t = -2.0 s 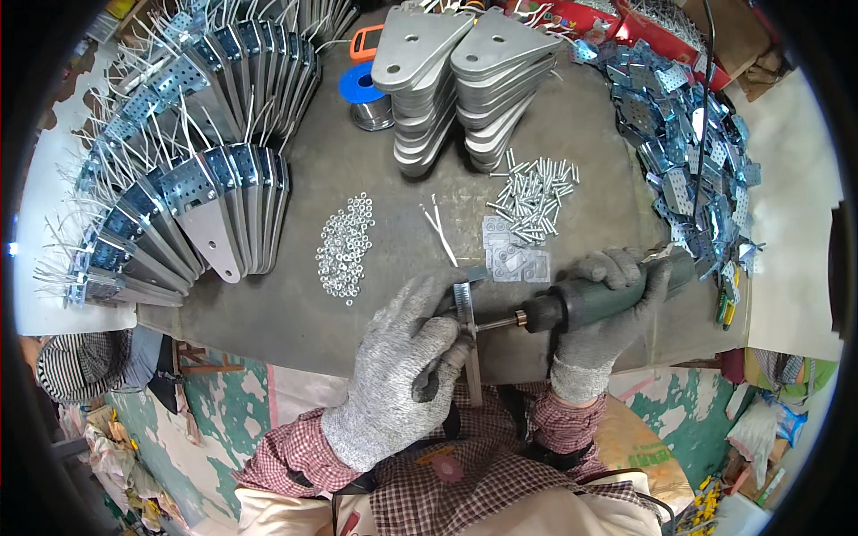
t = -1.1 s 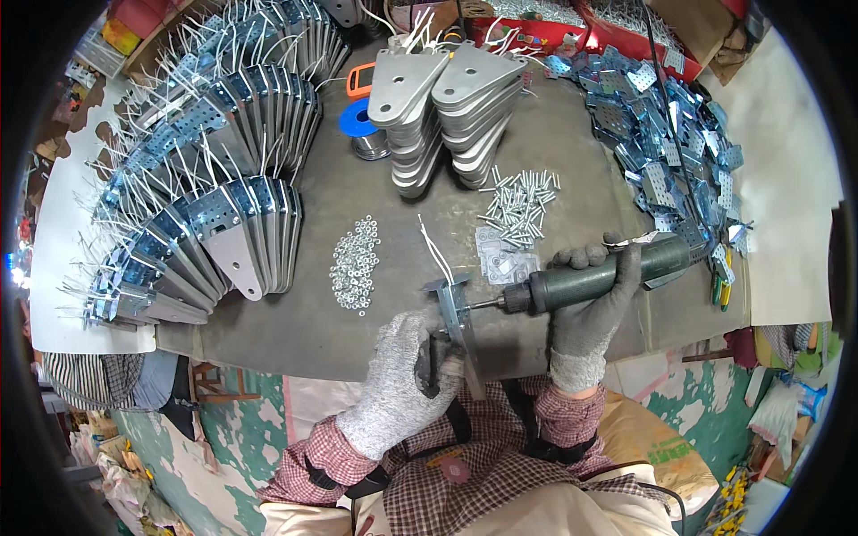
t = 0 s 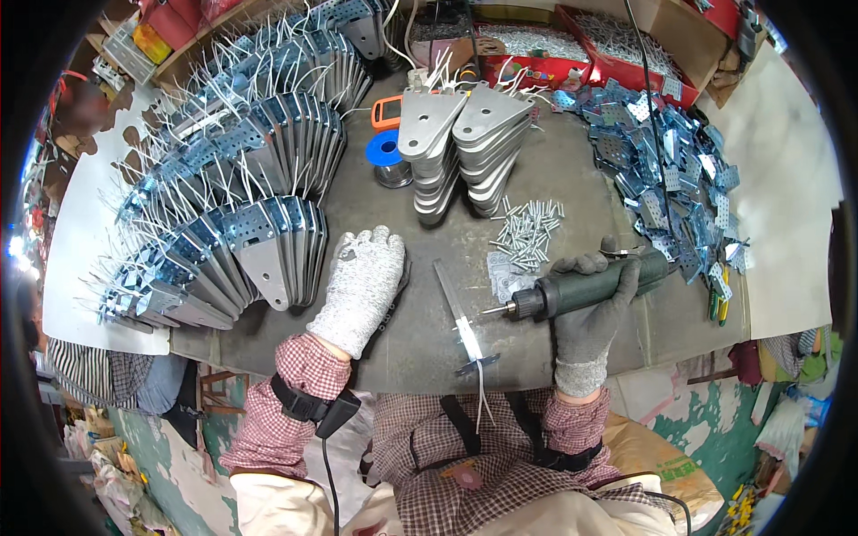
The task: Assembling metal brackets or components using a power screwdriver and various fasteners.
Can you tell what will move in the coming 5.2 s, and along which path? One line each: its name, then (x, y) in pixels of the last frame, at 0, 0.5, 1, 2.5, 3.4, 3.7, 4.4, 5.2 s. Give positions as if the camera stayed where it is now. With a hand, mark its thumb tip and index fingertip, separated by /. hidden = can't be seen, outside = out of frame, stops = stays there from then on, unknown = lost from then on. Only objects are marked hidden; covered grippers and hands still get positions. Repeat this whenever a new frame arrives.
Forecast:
dark green power screwdriver: (583, 289) (581, 288) (578, 288) (645, 266) (652, 270) stops
triangular wired plate with blue brackets: (461, 327) (461, 327) (467, 321) (464, 341) (243, 274) (242, 265) stops
grey triangular plate with white wires: (426, 122) (426, 122) (426, 122) (426, 122) (426, 122) (427, 114) (484, 334) (497, 325)
blue perforated metal bracket: hidden hidden hidden hidden hidden hidden (606, 276) (535, 324)
left hand: (391, 266)/(390, 251) (428, 321)/(419, 305) (453, 339)/(446, 330) (438, 357)/(467, 323) (292, 316)/(229, 300) (469, 120)/(425, 79) (503, 376)/(515, 289) (517, 364)/(514, 284)
right hand: (638, 264)/(611, 242) (633, 262)/(606, 242) (632, 262)/(610, 258) (645, 273)/(650, 240) (644, 216)/(647, 178) (696, 178)/(697, 159) (619, 275)/(620, 252) (550, 259)/(551, 234)

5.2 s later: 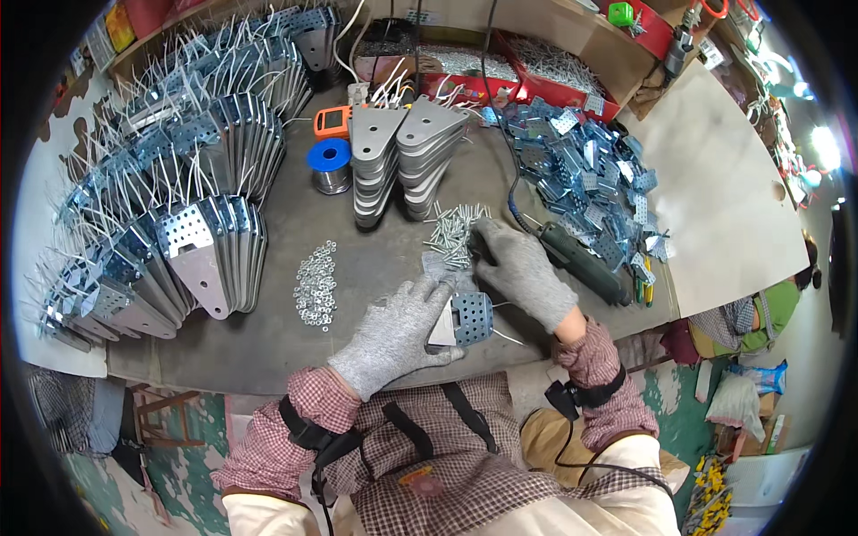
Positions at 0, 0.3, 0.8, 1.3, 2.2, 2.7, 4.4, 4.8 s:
dark green power screwdriver: (581, 261) (581, 261) (581, 261) (581, 261) (581, 261) (581, 261) (542, 273) (531, 291)
grey triangular plate with white wires: (436, 322) (435, 324) (434, 324) (442, 322) (530, 312) (481, 327) (430, 336) (426, 342)
blue perforated metal bracket: (472, 318) (467, 320) (460, 320) (473, 311) (528, 293) (466, 284) (425, 302) (420, 308)
blue perforated metal bracket: hidden hidden hidden hidden hidden (440, 317) (410, 303) (406, 308)
left hand: (459, 357)/(449, 281) (459, 357)/(446, 286) (458, 354)/(437, 287) (462, 350)/(463, 275) (517, 163)/(522, 152) (434, 322)/(438, 269) (441, 376)/(410, 311) (435, 383)/(407, 314)
right hand: (481, 258)/(481, 234) (477, 292)/(464, 275) (462, 310)/(451, 285) (496, 255)/(486, 235) (519, 327)/(526, 321) (487, 324)/(478, 283) (589, 254)/(563, 235) (576, 262)/(558, 251)

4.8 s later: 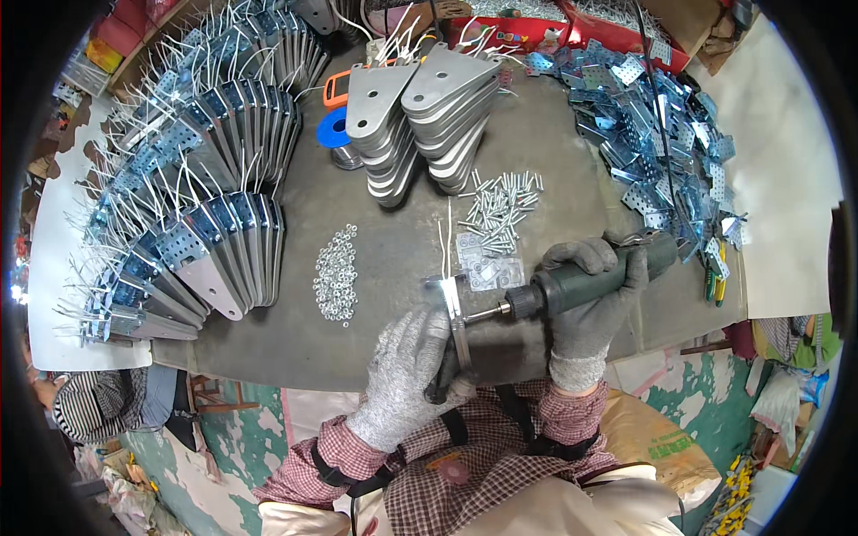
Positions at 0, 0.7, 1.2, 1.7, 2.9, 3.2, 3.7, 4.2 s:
grey triangular plate with white wires: (460, 338) (467, 346) (467, 346) (466, 346) (467, 350) (464, 351) (453, 344) (439, 298)
blue perforated metal bracket: (456, 297) (467, 298) (467, 298) (463, 298) (464, 310) (456, 303) (445, 300) (464, 328)
blue perforated metal bracket: (440, 296) (450, 296) (450, 296) (451, 295) (454, 308) (446, 303) (431, 300) (450, 339)
left hand: (468, 381)/(439, 305) (384, 315)/(368, 253) (376, 326)/(381, 307) (451, 346)/(430, 321) (455, 350)/(448, 323) (454, 342)/(445, 319) (448, 355)/(428, 318) (427, 366)/(436, 351)
right hand: (643, 253)/(622, 236) (642, 249)/(617, 220) (637, 245)/(612, 219) (635, 247)/(610, 219) (647, 254)/(628, 247) (634, 249)/(615, 245) (616, 241)/(595, 229) (629, 240)/(598, 214)

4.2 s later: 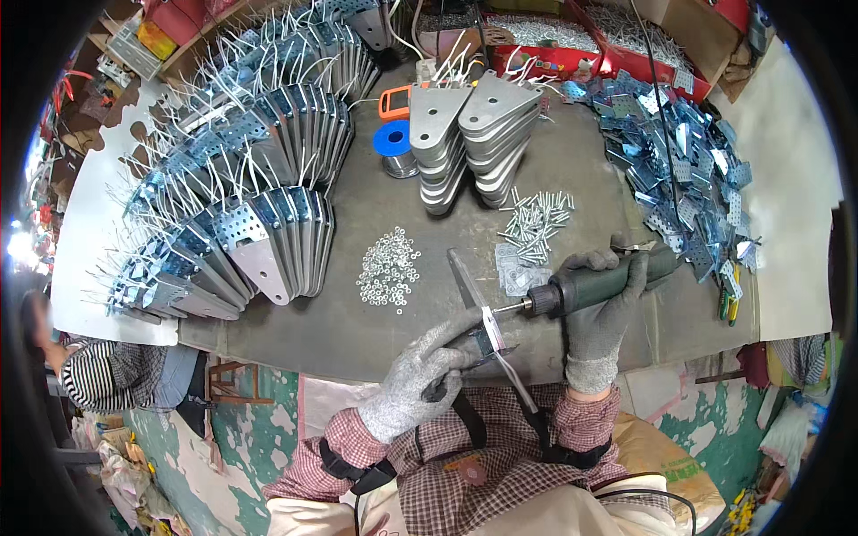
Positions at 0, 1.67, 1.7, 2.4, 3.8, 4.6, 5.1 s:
dark green power screwdriver: (601, 283) (588, 276) (587, 275) (586, 276) (673, 283) stops
grey triangular plate with white wires: (476, 301) (471, 295) (470, 295) (468, 296) (473, 343) (246, 273) (246, 273)
blue perforated metal bracket: (496, 331) (486, 334) (486, 334) (482, 330) (502, 332) (225, 245) (225, 245)
left hand: (460, 362)/(471, 348) (474, 340)/(463, 311) (475, 344)/(463, 310) (467, 346)/(459, 304) (481, 361)/(480, 306) (430, 233)/(410, 182) (539, 105)/(505, 59)
right hand: (649, 257)/(622, 233) (645, 257)/(620, 242) (643, 256)/(618, 239) (639, 255)/(615, 238) (697, 290)/(704, 261) (707, 269)/(710, 230) (676, 277)/(682, 265)

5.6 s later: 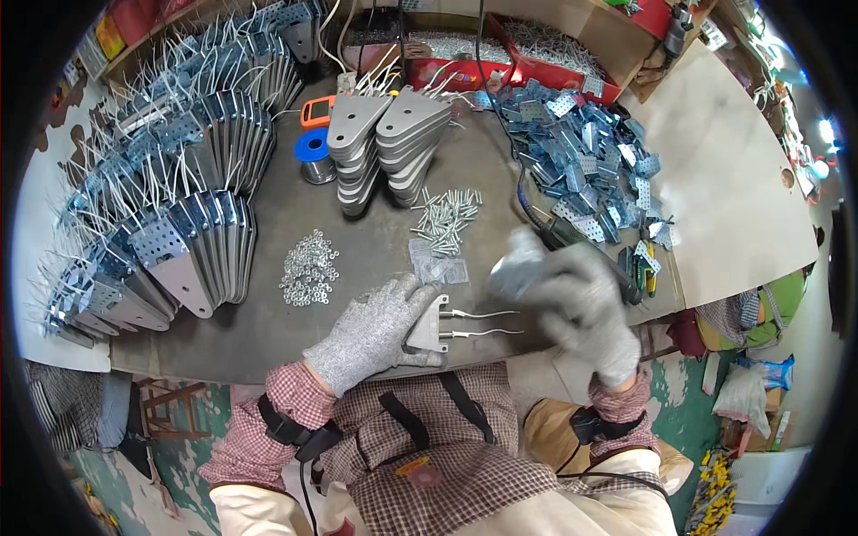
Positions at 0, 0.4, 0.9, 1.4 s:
blue perforated metal bracket: (511, 275) (466, 313) (462, 305) (457, 310)
left hand: (440, 370)/(431, 284) (446, 365)/(432, 271) (453, 345)/(444, 268) (452, 346)/(436, 269)
right hand: (533, 309)/(524, 295) (491, 357)/(476, 343) (470, 220)/(460, 208) (452, 284)/(452, 268)

